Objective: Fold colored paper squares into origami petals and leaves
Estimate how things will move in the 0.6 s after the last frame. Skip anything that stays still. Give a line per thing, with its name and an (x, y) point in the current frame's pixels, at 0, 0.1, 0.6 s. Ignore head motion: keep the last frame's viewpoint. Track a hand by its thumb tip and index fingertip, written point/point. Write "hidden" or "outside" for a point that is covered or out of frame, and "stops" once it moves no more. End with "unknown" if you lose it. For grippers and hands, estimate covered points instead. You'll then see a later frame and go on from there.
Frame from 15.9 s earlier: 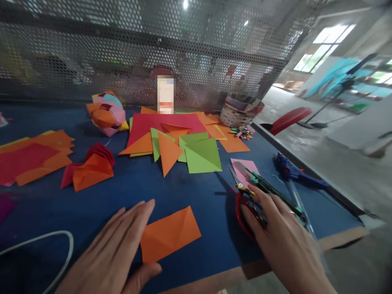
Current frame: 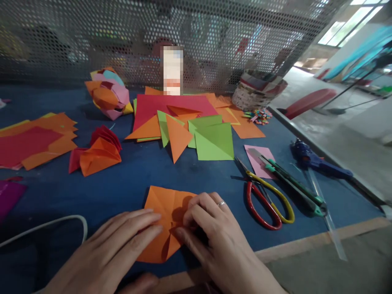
left hand: (157, 268)/(162, 227) (162, 265)/(165, 226) (124, 256)/(152, 239)

